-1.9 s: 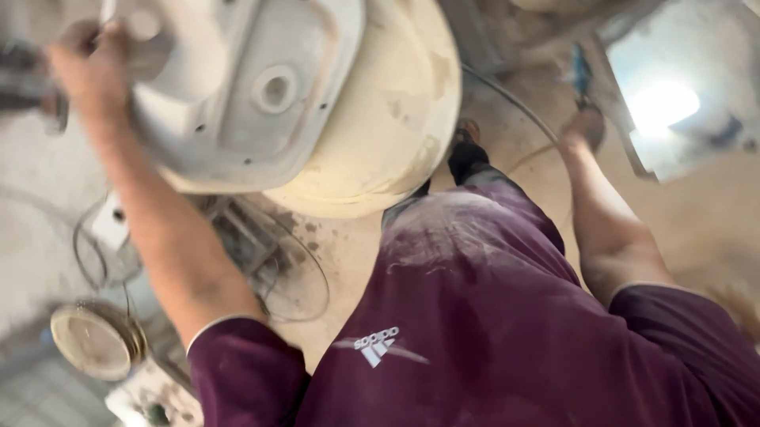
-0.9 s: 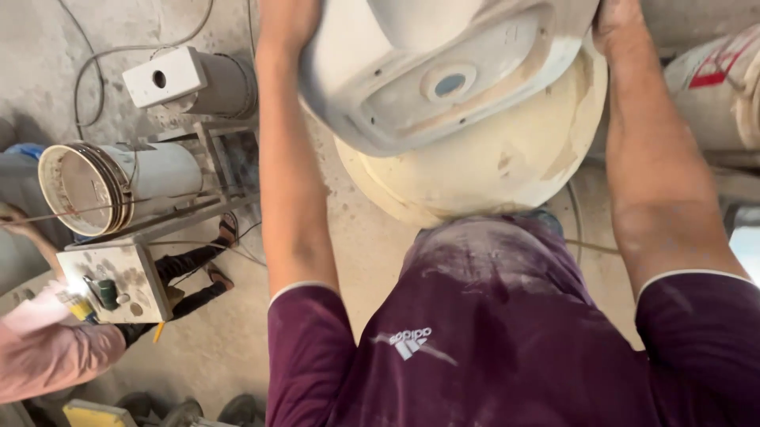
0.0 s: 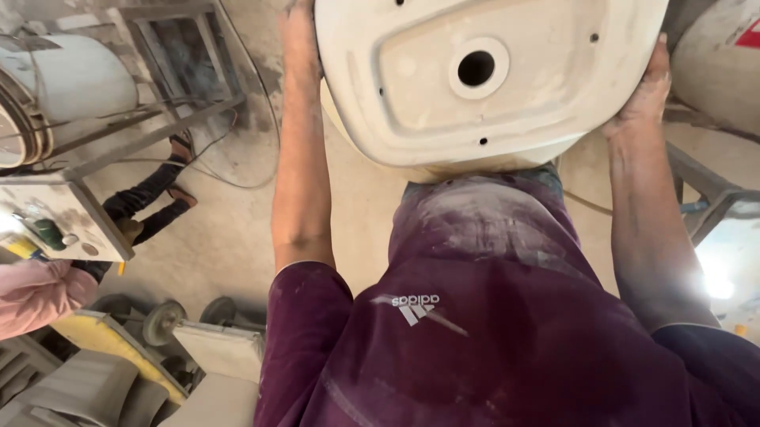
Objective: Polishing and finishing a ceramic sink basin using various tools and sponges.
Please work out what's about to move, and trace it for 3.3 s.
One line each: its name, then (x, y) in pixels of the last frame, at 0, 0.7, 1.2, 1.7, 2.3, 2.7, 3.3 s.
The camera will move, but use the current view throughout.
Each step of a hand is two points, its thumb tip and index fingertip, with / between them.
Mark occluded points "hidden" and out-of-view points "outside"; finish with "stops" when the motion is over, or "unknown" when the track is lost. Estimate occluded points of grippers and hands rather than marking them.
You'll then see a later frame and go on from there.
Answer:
white ceramic sink basin: (477, 65) (479, 79) (525, 48) (555, 12) (497, 57) (501, 94) (488, 82)
small gray sanding pad: hidden hidden hidden hidden (699, 248) (585, 175) (497, 104)
left hand: outside (382, 62)/(355, 27) (488, 135)/(521, 110) (518, 108)/(523, 83) (492, 101)/(474, 54) (493, 123)/(471, 79) (491, 122)/(472, 75)
right hand: (666, 29)/(628, 16) (644, 89)/(612, 77) (574, 187)/(581, 176) outside (678, 246)/(678, 249) (585, 179)/(595, 161) (510, 103)/(496, 103)

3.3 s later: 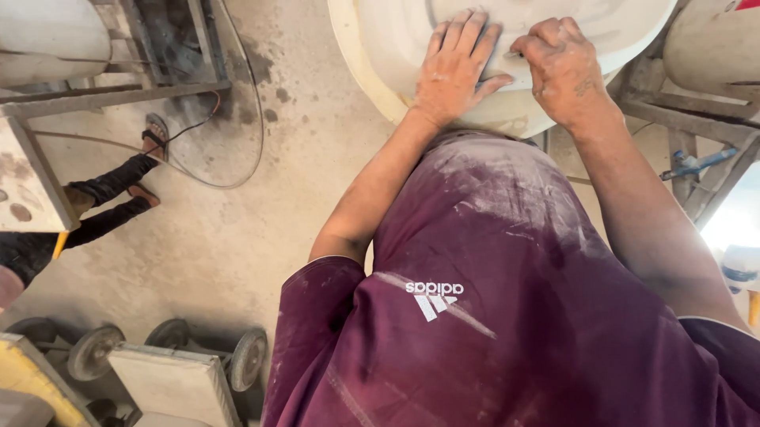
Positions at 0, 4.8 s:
white ceramic sink basin: (511, 30) (492, 17)
left hand: (509, 77)/(495, 20) (491, 50)/outside

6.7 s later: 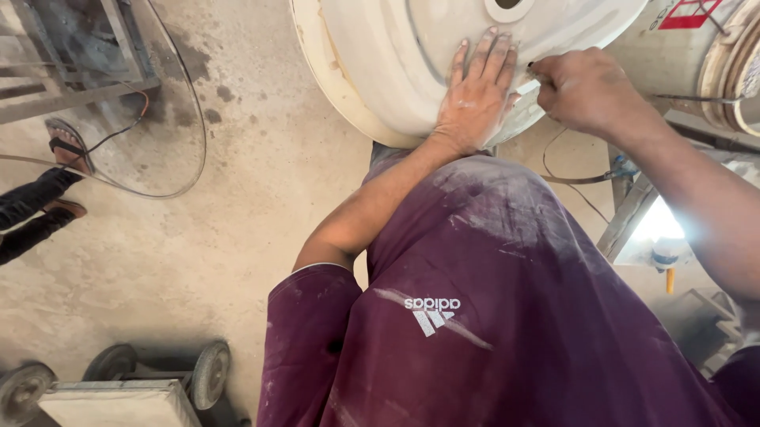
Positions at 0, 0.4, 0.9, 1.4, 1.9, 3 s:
white ceramic sink basin: (475, 42) (484, 13) (485, 45) (475, 65) (468, 62) (461, 62)
round cream turntable: (451, 47) (458, 29) (449, 58) (457, 68) (451, 64) (443, 63)
thin metal scraping tool: (541, 72) (569, 63) (626, 16) (588, 45) (565, 77) (558, 90)
left hand: (518, 96)/(512, 45) (495, 85)/(489, 31) (558, 46)/outside (550, 113)/(531, 36) (527, 138)/(523, 55) (512, 152)/(514, 73)
right hand: (547, 88)/(539, 68) (591, 84)/(569, 56) (654, 42)/(628, 20) (623, 63)/(582, 42) (574, 81)/(562, 71) (590, 109)/(548, 85)

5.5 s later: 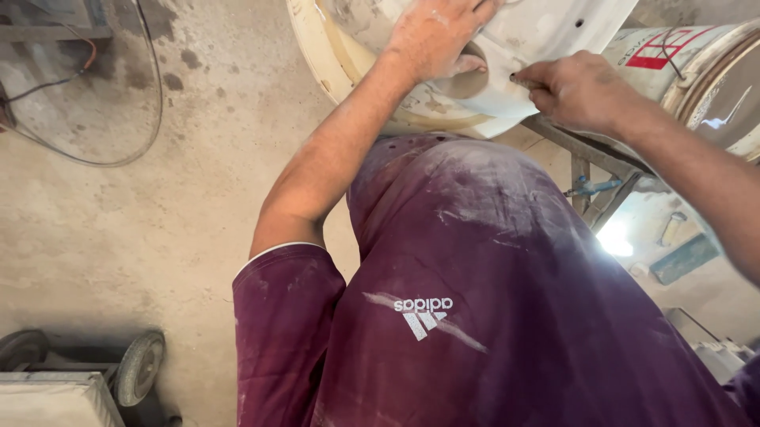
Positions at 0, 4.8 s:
white ceramic sink basin: (499, 42) outside
round cream turntable: (439, 47) (530, 13)
thin metal scraping tool: (526, 81) outside
left hand: (481, 72)/outside outside
right hand: (538, 92)/(522, 73) outside

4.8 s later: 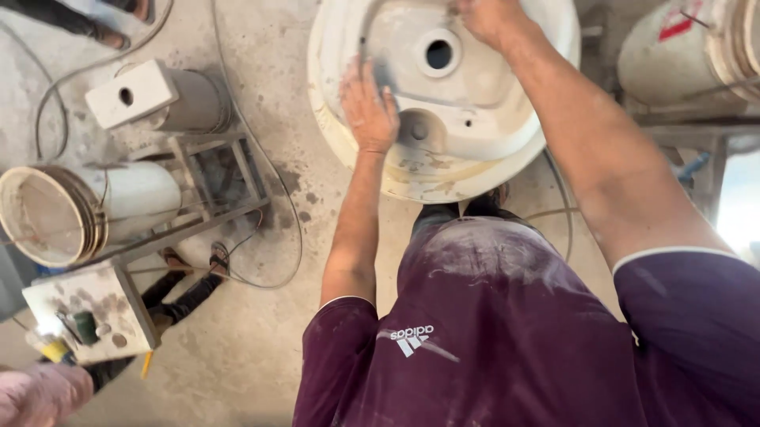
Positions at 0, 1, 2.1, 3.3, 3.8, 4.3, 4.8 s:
white ceramic sink basin: (433, 65) (437, 47) (434, 114) (429, 96) (434, 96) (420, 102) (415, 104)
round cream turntable: (442, 77) (439, 61) (430, 119) (416, 104) (417, 105) (407, 108) (404, 110)
small light-blue finishing tool: hidden hidden (482, 162) (486, 49) (444, 132) (478, 164) (516, 100)
left hand: (382, 92)/(364, 61) (458, 87)/(408, 71) (407, 122)/(397, 113) (427, 132)/(410, 125) (441, 126)/(404, 118) (430, 123)/(387, 113) (424, 122)/(378, 114)
right hand: (457, 10)/(453, 9) (645, 196)/(652, 188) (486, 193)/(496, 144) (478, 95)/(490, 52) (457, 153)/(449, 115) (492, 184)/(488, 147) (509, 140)/(523, 104)

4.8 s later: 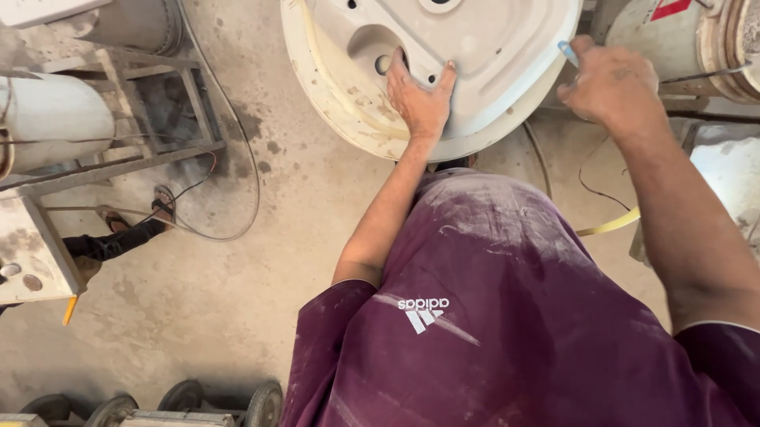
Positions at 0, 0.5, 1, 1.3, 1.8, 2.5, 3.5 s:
round cream turntable: (430, 47) (442, 39) (442, 47) (436, 48) (425, 48) (434, 43) (448, 45)
small light-blue finishing tool: (569, 52) (514, 92) (548, 92) (537, 67) (540, 43) (544, 12) (498, 105)
left hand: (452, 66)/(397, 47) (413, 43)/outside (468, 46)/outside (426, 35)/outside (364, 9)/outside (427, 67)/(354, 51) (430, 78)/(365, 40)
right hand: (551, 100)/(573, 58) (522, 126)/(521, 78) (543, 135)/(556, 98) (543, 115)/(547, 75) (550, 28)/(558, 12) (552, 57)/(558, 25) (503, 137)/(510, 95)

